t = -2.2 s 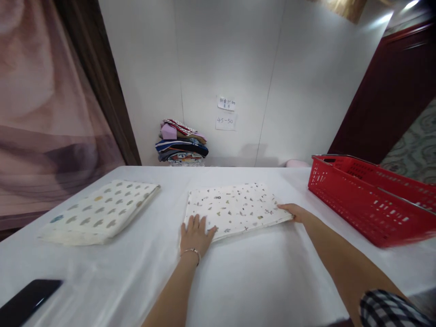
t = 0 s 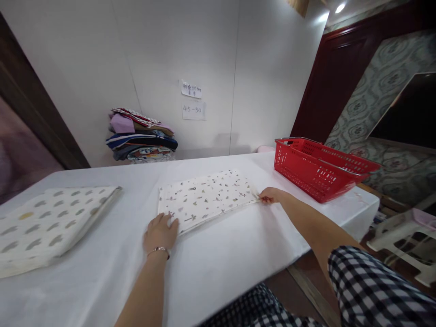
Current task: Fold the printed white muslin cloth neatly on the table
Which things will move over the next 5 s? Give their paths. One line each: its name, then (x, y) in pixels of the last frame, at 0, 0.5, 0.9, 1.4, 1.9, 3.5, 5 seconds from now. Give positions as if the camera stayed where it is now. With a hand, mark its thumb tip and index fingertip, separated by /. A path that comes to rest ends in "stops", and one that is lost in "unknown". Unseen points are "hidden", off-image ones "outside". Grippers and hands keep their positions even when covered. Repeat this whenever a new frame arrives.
white muslin cloth with small prints: (206, 198) (206, 198) (207, 198) (210, 199) (209, 198) (215, 199) (211, 199)
left hand: (175, 219)/(171, 215) (175, 219)/(171, 215) (176, 219)/(171, 215) (177, 219)/(172, 215) (177, 219)/(171, 215) (163, 248)/(161, 232) (167, 234)/(159, 240)

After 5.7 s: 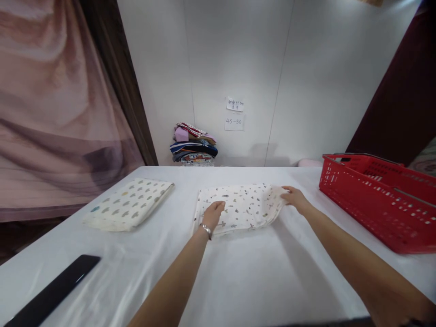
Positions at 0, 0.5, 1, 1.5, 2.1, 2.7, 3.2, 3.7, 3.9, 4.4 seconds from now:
white muslin cloth with small prints: (240, 208) (219, 203) (215, 207) (216, 209) (230, 221) (236, 235) (237, 240) (239, 243) (227, 217) (228, 202)
left hand: (225, 203)/(225, 204) (188, 199)/(205, 199) (203, 208)/(204, 207) (197, 217)/(191, 213) (211, 220)/(207, 214) (217, 227)/(207, 228) (218, 220)/(211, 221) (220, 218)/(214, 212) (212, 196)/(207, 189) (209, 215)/(213, 212)
right hand: (281, 196)/(280, 188) (198, 219)/(193, 212) (224, 225)/(217, 218) (240, 218)/(238, 212) (245, 234)/(253, 217) (256, 210)/(256, 204) (236, 206)/(229, 189) (243, 206)/(237, 206) (249, 196)/(243, 192) (258, 207)/(249, 204)

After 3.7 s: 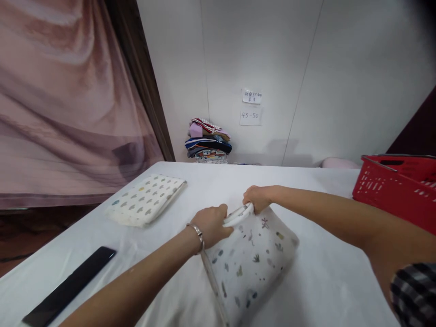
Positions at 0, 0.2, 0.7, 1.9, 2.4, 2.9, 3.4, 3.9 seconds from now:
white muslin cloth with small prints: (251, 259) (238, 227) (240, 207) (241, 213) stops
left hand: (230, 228)/(224, 220) (222, 203)/(217, 194) (219, 220)/(224, 216) (233, 234)/(235, 225) (232, 232)/(238, 225) (230, 227)/(234, 221) (230, 231)/(236, 228) (229, 226)/(232, 219)
right hand: (257, 214)/(250, 212) (265, 204)/(258, 198) (274, 215)/(264, 210) (260, 234)/(254, 226) (263, 232)/(255, 228) (263, 233)/(255, 224) (268, 229)/(259, 223) (263, 233)/(256, 222)

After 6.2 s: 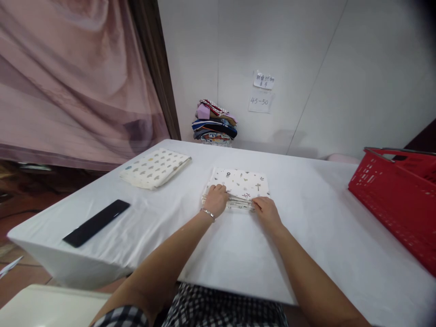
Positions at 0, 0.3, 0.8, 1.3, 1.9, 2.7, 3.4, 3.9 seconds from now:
left hand: (226, 196)/(226, 201) (228, 197)/(229, 201) (228, 199)/(228, 203) (236, 198)/(236, 201) (235, 200)/(235, 203) (238, 199)/(239, 201) (242, 201)/(242, 205) (239, 204)/(240, 205)

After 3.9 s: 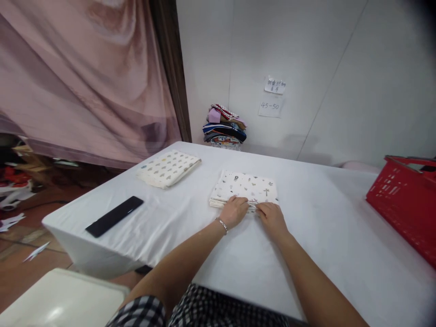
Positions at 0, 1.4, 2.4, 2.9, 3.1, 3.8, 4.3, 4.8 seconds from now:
left hand: (246, 208)/(248, 209) (216, 195)/(212, 200) (232, 202)/(231, 193) (232, 205)/(231, 196) (231, 206)/(232, 197) (231, 206)/(232, 199) (228, 200)/(229, 205) (223, 197)/(226, 202)
right hand: (259, 210)/(255, 209) (259, 211)/(255, 209) (277, 218)/(276, 209) (275, 213)/(277, 212) (274, 211)/(275, 210) (276, 212)/(276, 210) (258, 195)/(257, 187) (254, 193)/(255, 189)

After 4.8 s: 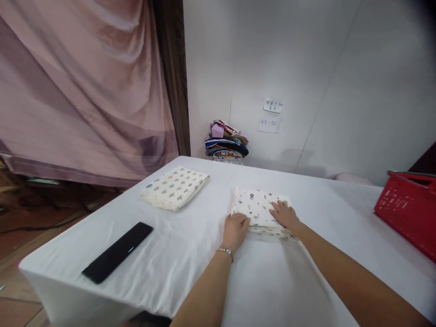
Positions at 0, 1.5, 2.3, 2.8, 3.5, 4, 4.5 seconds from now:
white muslin cloth with small prints: (262, 213) (269, 211) (267, 208) (266, 208) (265, 211) (263, 212) (246, 217)
left hand: (246, 217)/(249, 222) (235, 208)/(235, 211) (236, 204)/(234, 207) (234, 210)/(234, 211) (239, 208)/(232, 216) (238, 209)/(230, 210) (220, 199)/(209, 195)
right hand: (272, 210)/(271, 205) (238, 202)/(239, 199) (237, 197)/(234, 197) (233, 196)/(233, 189) (290, 206)/(295, 201) (290, 222)/(298, 213) (295, 227)/(291, 222)

